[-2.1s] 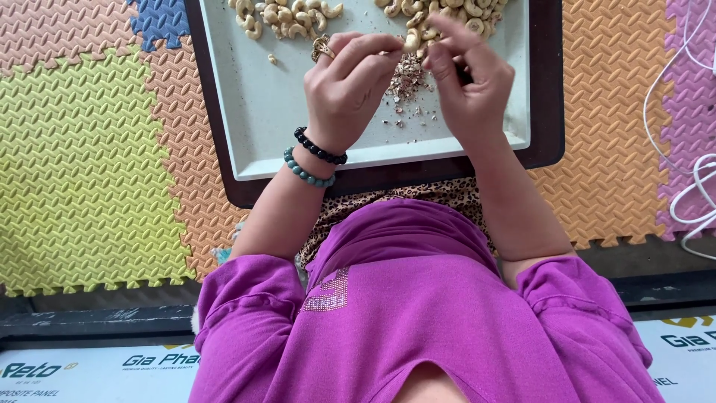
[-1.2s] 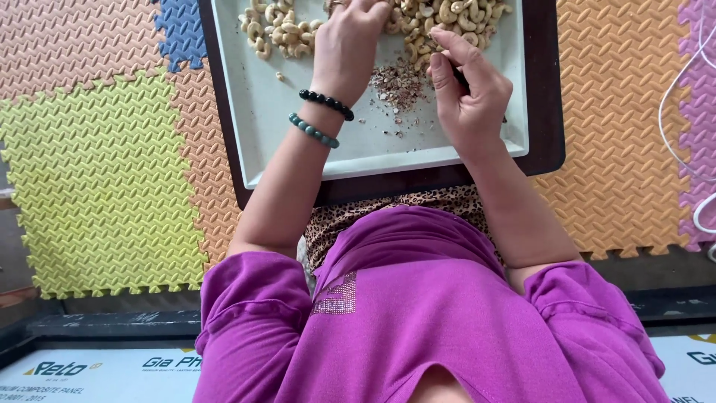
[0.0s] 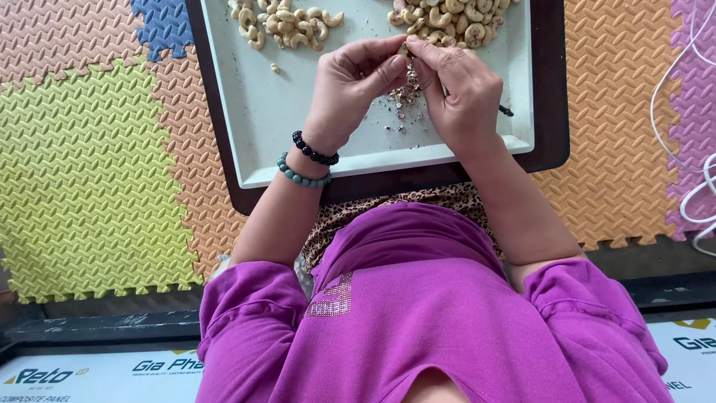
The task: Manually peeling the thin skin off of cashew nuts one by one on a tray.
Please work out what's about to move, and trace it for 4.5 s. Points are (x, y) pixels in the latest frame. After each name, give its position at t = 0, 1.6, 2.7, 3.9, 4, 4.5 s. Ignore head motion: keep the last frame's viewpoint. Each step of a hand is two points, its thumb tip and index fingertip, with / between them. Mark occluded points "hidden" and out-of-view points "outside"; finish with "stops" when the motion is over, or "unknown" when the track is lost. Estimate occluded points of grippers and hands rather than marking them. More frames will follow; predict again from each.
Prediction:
left hand: (400, 67)/(403, 41) outside (403, 61)/(403, 31) (405, 65)/(407, 45) (404, 66)/(406, 44) (399, 62)/(399, 39)
right hand: (413, 59)/(410, 41) (428, 59)/(427, 41) (419, 64)/(421, 42) (419, 55)/(422, 28) (417, 58)/(421, 27) (415, 62)/(418, 38)

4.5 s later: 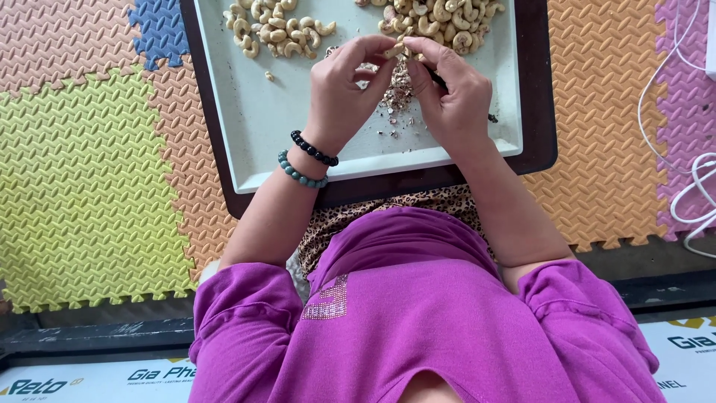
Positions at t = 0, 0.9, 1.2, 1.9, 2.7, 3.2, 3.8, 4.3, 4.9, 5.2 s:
left hand: (392, 65)/(392, 43) (396, 65)/(395, 42) (383, 55)/(390, 28) (395, 70)/(396, 30) (394, 69)/(398, 35) (393, 65)/(399, 40) (349, 7)/(340, 6) (382, 30)/(381, 14) (393, 69)/(399, 48) (391, 67)/(396, 47)
right hand: (407, 65)/(410, 41) (409, 66)/(405, 51) (411, 64)/(409, 47) (411, 62)/(410, 47) (410, 63)/(409, 46) (411, 63)/(412, 46) (415, 66)/(418, 50) (421, 57)/(420, 38) (411, 61)/(406, 45) (410, 62)/(404, 46)

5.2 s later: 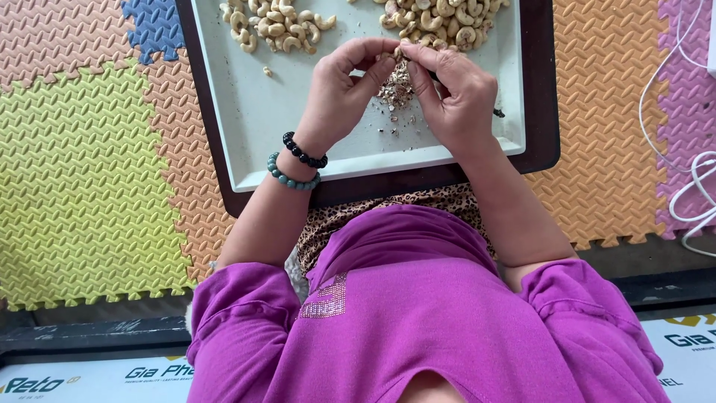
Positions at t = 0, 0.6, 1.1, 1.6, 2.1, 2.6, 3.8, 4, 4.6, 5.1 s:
left hand: (391, 69)/(396, 49) (392, 69)/(397, 52) (393, 69)/(397, 53) (378, 55)/(380, 40) (389, 70)/(390, 35) (392, 73)/(395, 41) (391, 73)/(395, 41) (391, 74)/(394, 44) (394, 79)/(397, 49) (392, 73)/(396, 46)

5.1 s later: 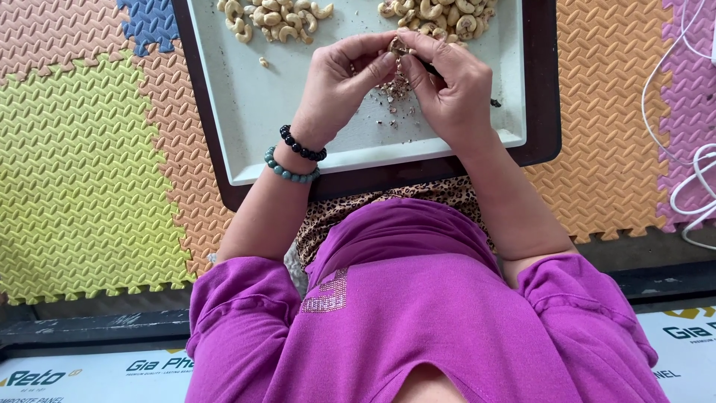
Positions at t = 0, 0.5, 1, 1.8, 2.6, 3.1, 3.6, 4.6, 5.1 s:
left hand: (392, 65)/(395, 37) (392, 65)/(397, 37) (395, 68)/(400, 43) (397, 68)/(400, 40) (389, 56)/(396, 32) (387, 55)/(396, 41) (385, 52)/(395, 35) (381, 45)/(388, 32) (381, 49)/(391, 30)

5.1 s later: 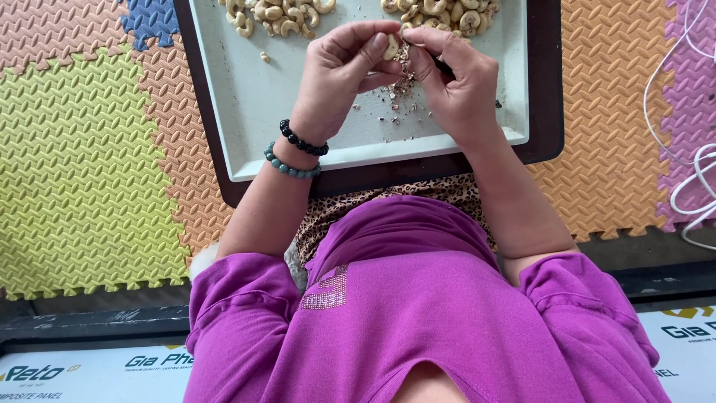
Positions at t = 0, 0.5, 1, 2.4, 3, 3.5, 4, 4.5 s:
small black-handled peeling knife: (444, 68) (439, 69) (439, 68) (434, 80) stops
left hand: (382, 45)/(394, 26) (387, 50)/(393, 27) (389, 53)/(397, 31) (380, 58)/(385, 39) (380, 57)/(380, 34) (388, 66)/(389, 34) stops
right hand: (408, 53)/(408, 33) (407, 53)/(403, 33) (409, 55)/(405, 36) (400, 58)/(397, 36) (399, 66)/(393, 47) (396, 73)/(400, 47) (399, 65)/(401, 37) (395, 70)/(399, 36)

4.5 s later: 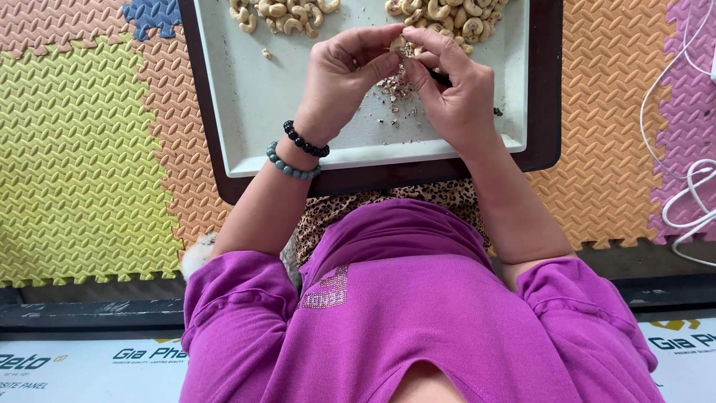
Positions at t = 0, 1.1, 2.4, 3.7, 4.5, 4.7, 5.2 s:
right hand: (403, 67)/(409, 34) (406, 64)/(402, 42) (409, 52)/(404, 35) (414, 55)/(416, 26) (406, 64)/(414, 34) (400, 66)/(412, 36) (408, 58)/(413, 35)

